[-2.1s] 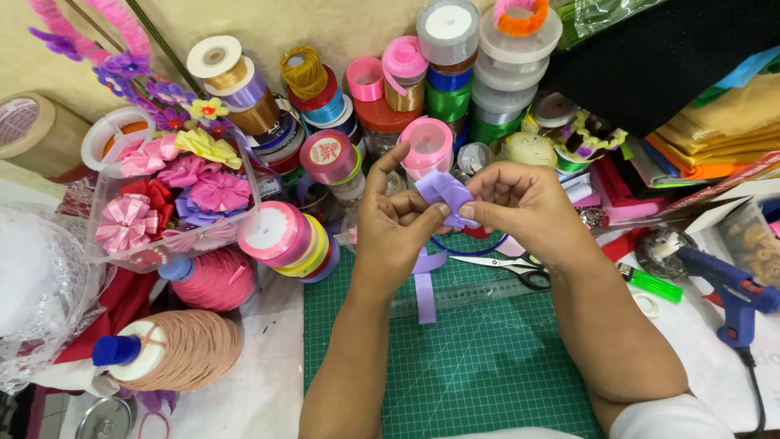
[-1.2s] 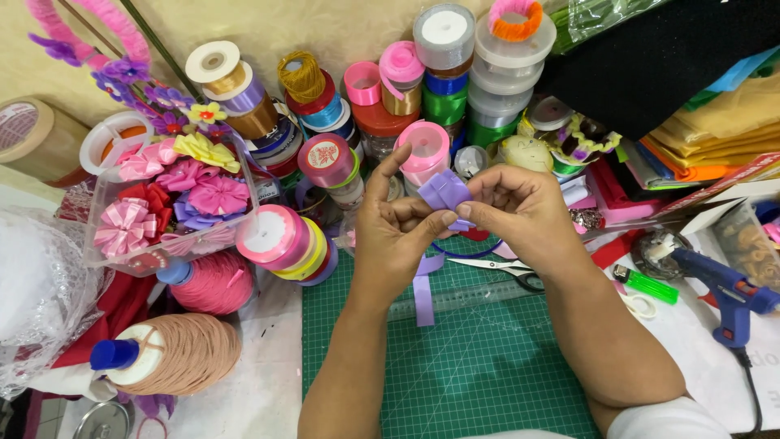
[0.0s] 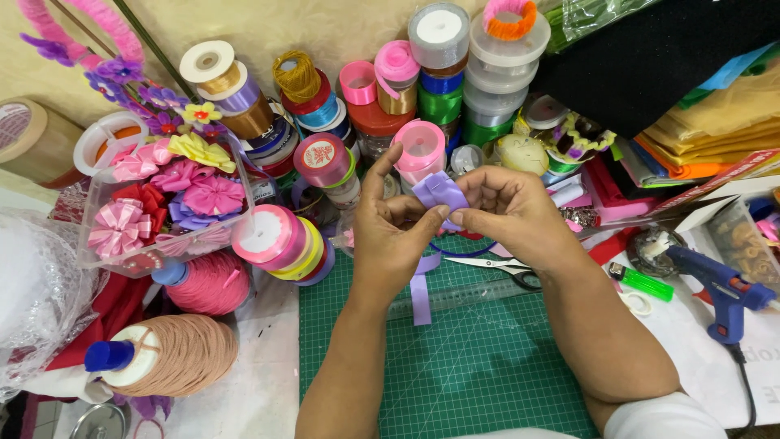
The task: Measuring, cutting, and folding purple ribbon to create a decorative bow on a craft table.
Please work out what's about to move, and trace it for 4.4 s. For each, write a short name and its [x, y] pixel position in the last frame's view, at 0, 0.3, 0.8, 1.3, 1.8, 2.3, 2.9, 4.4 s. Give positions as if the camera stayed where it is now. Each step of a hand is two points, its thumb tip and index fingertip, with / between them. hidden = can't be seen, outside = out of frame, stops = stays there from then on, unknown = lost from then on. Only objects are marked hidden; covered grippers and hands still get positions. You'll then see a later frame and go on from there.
right hand: [450, 221]/[447, 194] [451, 220]/[449, 191] [453, 224]/[450, 195] [450, 222]/[451, 192] [470, 201]/[473, 178] [460, 215]/[464, 199] [460, 216]/[459, 195] [453, 226]/[453, 194]

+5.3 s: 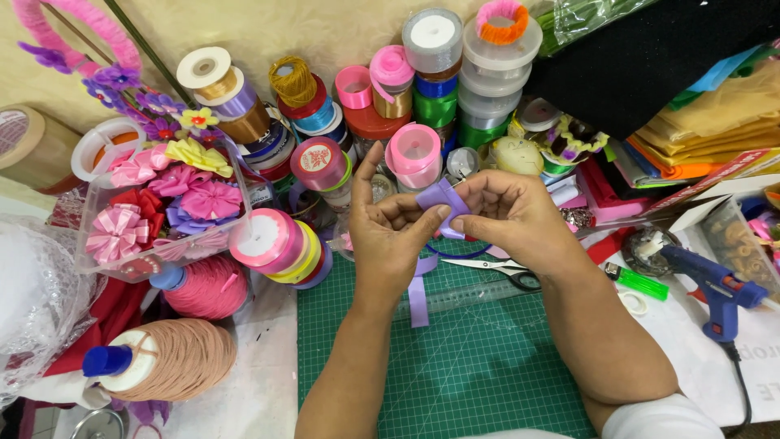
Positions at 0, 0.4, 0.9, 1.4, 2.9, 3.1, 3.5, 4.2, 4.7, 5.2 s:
left hand: [450, 209]/[379, 147] [448, 210]/[378, 148] [450, 209]/[382, 147] [440, 204]/[376, 149] [430, 201]/[408, 160] [433, 203]/[412, 159] [436, 204]/[393, 152] [446, 208]/[387, 149] [447, 206]/[386, 148] [439, 199]/[374, 148]
right hand: [450, 230]/[449, 202] [452, 211]/[448, 203] [452, 210]/[449, 207] [466, 190]/[465, 185] [468, 191]/[468, 184] [465, 194]/[466, 189] [460, 197]/[460, 196] [456, 201]/[453, 200] [455, 204]/[453, 199] [441, 215]/[439, 191]

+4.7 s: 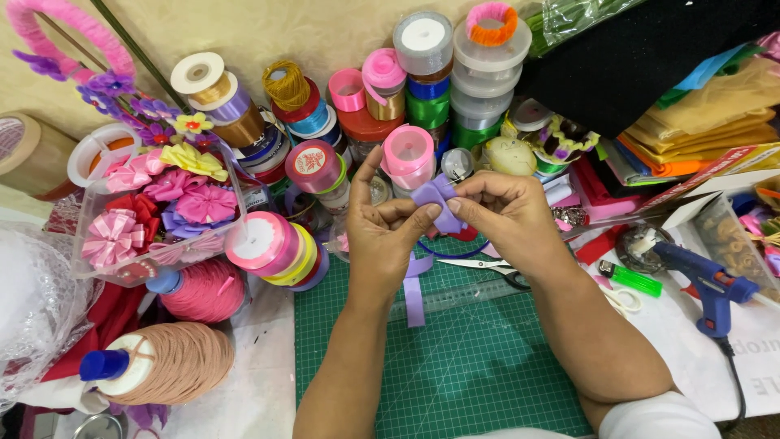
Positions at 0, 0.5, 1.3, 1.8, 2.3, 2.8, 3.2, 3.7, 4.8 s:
folded purple ribbon bow: [438, 200] [429, 196] [425, 188] [430, 187] [432, 188] [423, 187] [407, 188] [432, 192] [441, 194]
left hand: [439, 207]/[379, 150] [431, 200]/[366, 150] [420, 190]/[377, 166] [420, 191]/[401, 171] [421, 193]/[403, 171] [412, 191]/[381, 178] [398, 192]/[350, 186] [436, 197]/[383, 172] [443, 200]/[389, 163]
right hand: [447, 205]/[445, 200] [433, 216]/[431, 192] [440, 211]/[442, 171] [438, 205]/[452, 170] [450, 204]/[452, 177] [439, 212]/[448, 171] [452, 200]/[448, 172] [444, 203]/[443, 179] [449, 194]/[448, 195]

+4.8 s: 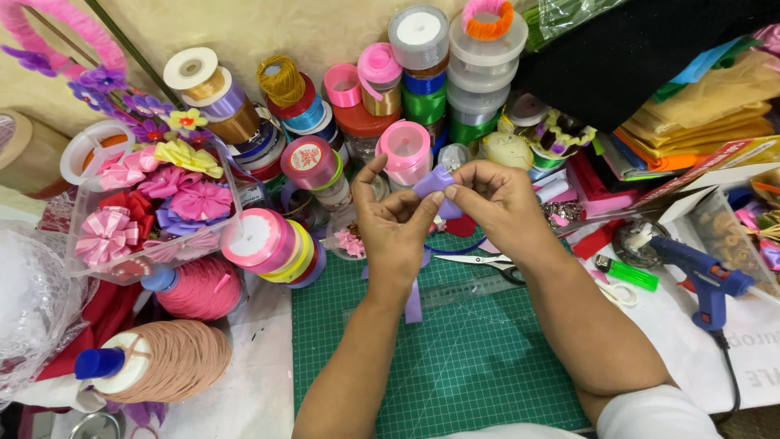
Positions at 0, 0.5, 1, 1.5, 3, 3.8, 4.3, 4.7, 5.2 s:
folded purple ribbon bow: [438, 189] [437, 191] [433, 192] [434, 190] [401, 227] [393, 266] [403, 255] [428, 202] [439, 210]
left hand: [439, 195]/[386, 158] [437, 192]/[372, 154] [427, 190]/[366, 159] [431, 191]/[367, 157] [381, 226]/[361, 137] [360, 243]/[379, 154] [372, 239]/[382, 145] [428, 207]/[368, 139] [442, 224]/[372, 153]
right hand: [446, 189]/[445, 190] [442, 193]/[440, 193] [446, 193]/[443, 189] [445, 191]/[443, 191] [438, 252]/[438, 195] [396, 274]/[410, 258] [408, 260]/[419, 246] [463, 191]/[475, 154] [449, 219]/[449, 202]

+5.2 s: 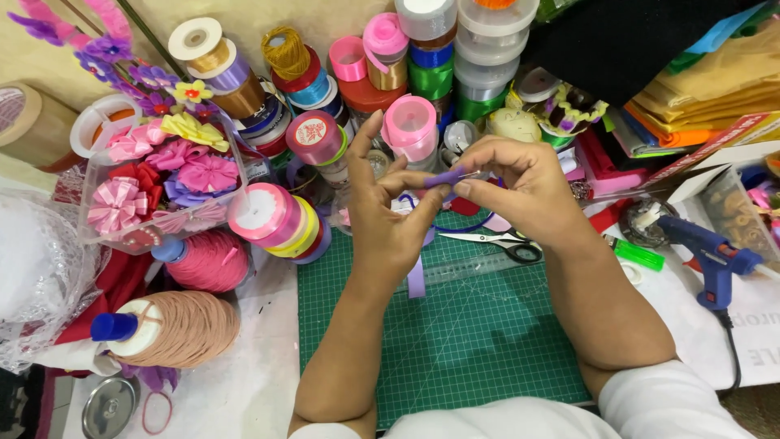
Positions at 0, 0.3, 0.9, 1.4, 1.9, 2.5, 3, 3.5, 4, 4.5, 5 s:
folded purple ribbon bow: [445, 179] [455, 183] [457, 164] [457, 153] [458, 150] [450, 167] [440, 183] [440, 180] [456, 182] [459, 194] [454, 190]
left hand: [447, 193]/[378, 119] [451, 188]/[404, 128] [420, 164]/[399, 109] [460, 179]/[409, 119] [445, 165]/[406, 124] [441, 168]/[411, 125] [444, 178]/[415, 129] [441, 174]/[403, 119] [453, 183]/[395, 116] [462, 192]/[402, 119] [457, 183]/[401, 118]
right hand: [454, 189]/[455, 172] [453, 190]/[454, 179] [468, 153]/[467, 149] [466, 141]/[466, 139] [468, 142]/[468, 137] [452, 157]/[452, 155] [439, 170]/[437, 165] [440, 176]/[438, 164] [454, 178]/[453, 172] [462, 182]/[461, 183] [457, 172]/[454, 155]

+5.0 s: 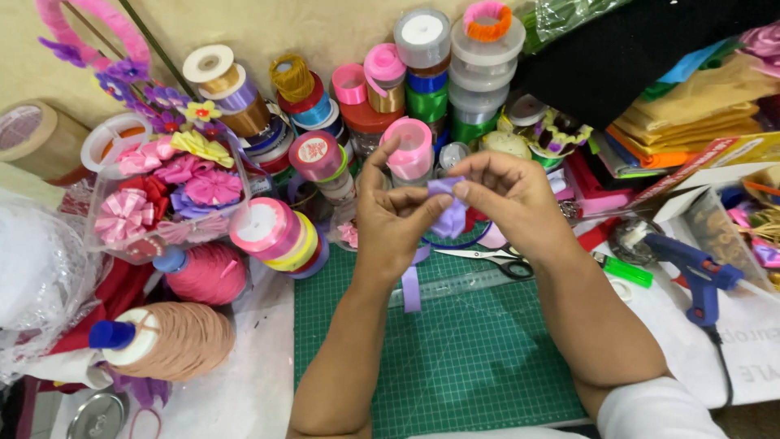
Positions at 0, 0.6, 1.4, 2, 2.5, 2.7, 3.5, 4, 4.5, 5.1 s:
folded purple ribbon bow: [447, 206] [432, 181] [416, 179] [373, 173] [385, 176] [390, 177] [419, 182] [453, 244] [475, 304] [493, 332]
left hand: [450, 199]/[397, 139] [432, 181]/[375, 148] [409, 176]/[356, 142] [367, 171]/[302, 142] [379, 175]/[317, 145] [384, 175]/[323, 145] [416, 180]/[355, 144] [452, 243]/[399, 208] [480, 310]/[429, 268] [488, 328]/[453, 308]
right hand: [449, 189]/[447, 173] [438, 182]/[439, 165] [484, 143]/[485, 144] [509, 141]/[507, 136] [508, 146]/[507, 144] [512, 145]/[513, 138] [425, 217]/[415, 203] [490, 243]/[479, 228] [485, 309]/[487, 280] [502, 335]/[502, 328]

